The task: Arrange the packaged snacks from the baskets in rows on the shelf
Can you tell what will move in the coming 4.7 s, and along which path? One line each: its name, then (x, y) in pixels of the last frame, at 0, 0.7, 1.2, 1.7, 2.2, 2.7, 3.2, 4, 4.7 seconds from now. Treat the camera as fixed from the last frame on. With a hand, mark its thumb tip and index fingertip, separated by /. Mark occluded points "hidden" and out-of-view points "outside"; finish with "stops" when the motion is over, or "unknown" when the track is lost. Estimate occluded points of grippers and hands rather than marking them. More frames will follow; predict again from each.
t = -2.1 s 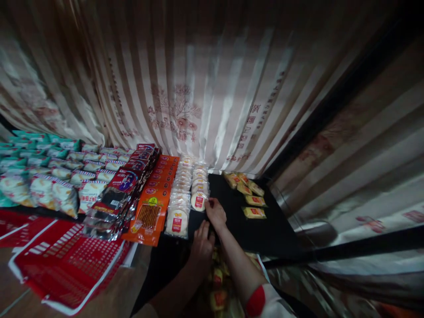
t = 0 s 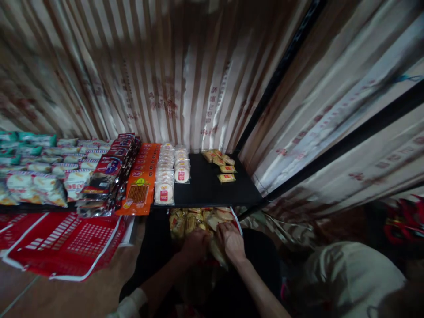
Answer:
round white rice cracker packet: hidden (206, 221) (201, 212) (194, 196) (185, 183) (183, 180) stops
left hand: (205, 237)/(210, 244) (206, 226)/(204, 219) (197, 216)/(195, 210) (189, 209)/(186, 196) (190, 203)/(189, 188) (189, 199)/(187, 186) (189, 199)/(187, 185) (196, 210)/(201, 207) (202, 235)/(207, 233)
right hand: (220, 229)/(217, 231) (216, 220)/(218, 223) (208, 213)/(206, 212) (199, 196)/(199, 197) (191, 183)/(191, 184) (189, 180)/(190, 180) (188, 178)/(190, 181) (200, 190)/(199, 189) (224, 212)/(224, 210)

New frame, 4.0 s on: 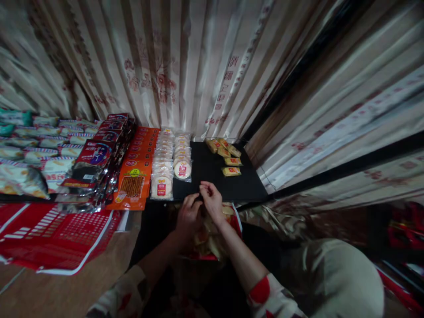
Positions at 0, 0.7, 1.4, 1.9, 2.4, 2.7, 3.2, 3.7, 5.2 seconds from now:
round white rice cracker packet: hidden hidden (208, 217) (203, 210) (196, 195) (187, 183) (182, 177) stops
left hand: (197, 208)/(203, 204) (202, 233)/(207, 230) (200, 224)/(197, 209) (192, 217)/(193, 208) (191, 215)/(190, 198) (190, 210)/(190, 195) (188, 202)/(189, 190) (188, 201)/(189, 190) (200, 229)/(207, 230)
right hand: (203, 186)/(201, 184) (226, 208)/(225, 205) (218, 216)/(212, 213) unknown

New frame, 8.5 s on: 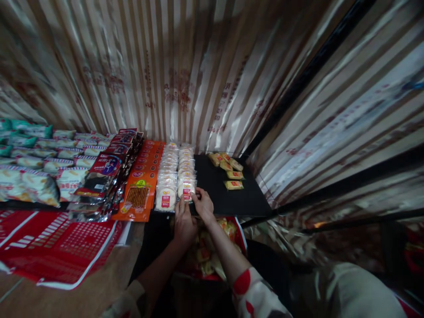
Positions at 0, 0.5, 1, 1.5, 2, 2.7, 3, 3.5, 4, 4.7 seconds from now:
round white rice cracker packet: hidden hidden hidden (200, 234) (197, 223) (188, 202) (188, 201) (188, 194) stops
left hand: (190, 218)/(190, 200) (199, 234)/(205, 229) (201, 249)/(207, 251) (195, 241)/(196, 230) (188, 229)/(189, 222) (189, 225)/(190, 209) (188, 225)/(191, 208) (190, 216)/(190, 201) (189, 216)/(190, 201) (210, 258)/(214, 257)
right hand: (193, 193)/(195, 189) (213, 231)/(210, 226) (216, 243)/(209, 241) (208, 229)/(203, 233) (203, 224)/(201, 222) (195, 202)/(194, 200) (195, 200)/(194, 197) (195, 194)/(195, 191) (202, 204)/(201, 199) (229, 258)/(226, 257)

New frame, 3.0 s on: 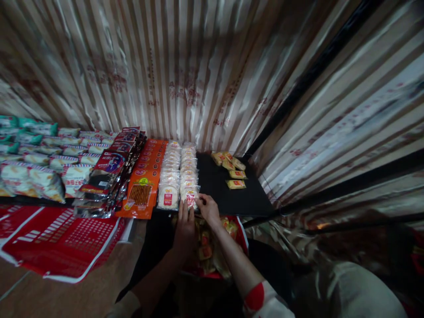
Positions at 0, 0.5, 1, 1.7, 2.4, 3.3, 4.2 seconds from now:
round white rice cracker packet: hidden hidden hidden hidden (207, 239) (191, 203) hidden
left hand: (190, 224)/(193, 207) (191, 215)/(192, 200) (190, 215)/(192, 200) (211, 257)/(215, 256) (195, 233)/(194, 221) (191, 226)/(194, 214) unknown
right hand: (197, 199)/(195, 196) (197, 193)/(197, 190) (204, 203)/(203, 198) (230, 257)/(228, 256) (212, 230)/(211, 235) (196, 200)/(195, 200) (187, 155)/(187, 149)

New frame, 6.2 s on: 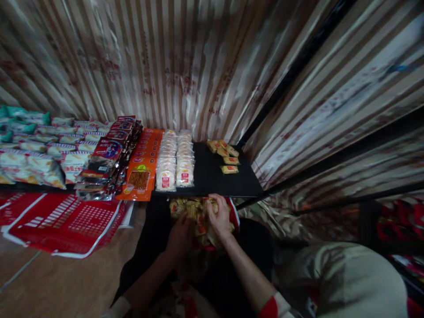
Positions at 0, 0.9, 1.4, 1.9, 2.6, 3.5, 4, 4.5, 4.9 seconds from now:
round white rice cracker packet: (213, 208) (213, 224) (199, 220) (191, 214) (188, 193) (185, 180) stops
left hand: (187, 228)/(193, 221) (193, 234)/(199, 230) (194, 227)/(194, 224) (184, 221)/(182, 220) (181, 206)/(178, 196) (175, 198)/(177, 189) (175, 197)/(178, 190) (178, 201)/(183, 196) (190, 224)/(196, 221)
right hand: (209, 201)/(207, 196) (220, 221)/(220, 221) (208, 216)/(210, 216) (202, 213)/(201, 207) (192, 193)/(196, 193) (187, 184)/(196, 171) (186, 181)/(194, 170) (195, 183)/(198, 175) (209, 218)/(213, 210)

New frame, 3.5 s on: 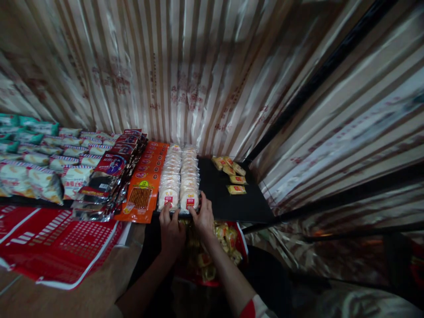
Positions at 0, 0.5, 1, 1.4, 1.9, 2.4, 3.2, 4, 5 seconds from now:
round white rice cracker packet: hidden hidden hidden (208, 242) (210, 244) (205, 240) (190, 208) (189, 203) (189, 202)
left hand: (178, 222)/(180, 211) (178, 221)/(181, 212) (181, 226)/(187, 220) (193, 254)/(200, 250) (194, 259)/(200, 256) (192, 249)/(198, 243) (180, 222)/(184, 211) (184, 226)/(188, 212) (185, 231)/(191, 218)
right hand: (191, 206)/(201, 192) (190, 202)/(199, 190) (201, 206)/(203, 195) (214, 246)/(219, 236) (213, 249)/(215, 238) (210, 252)/(210, 242) (195, 211)/(196, 206) (192, 210)/(198, 198) (192, 209)/(198, 198)

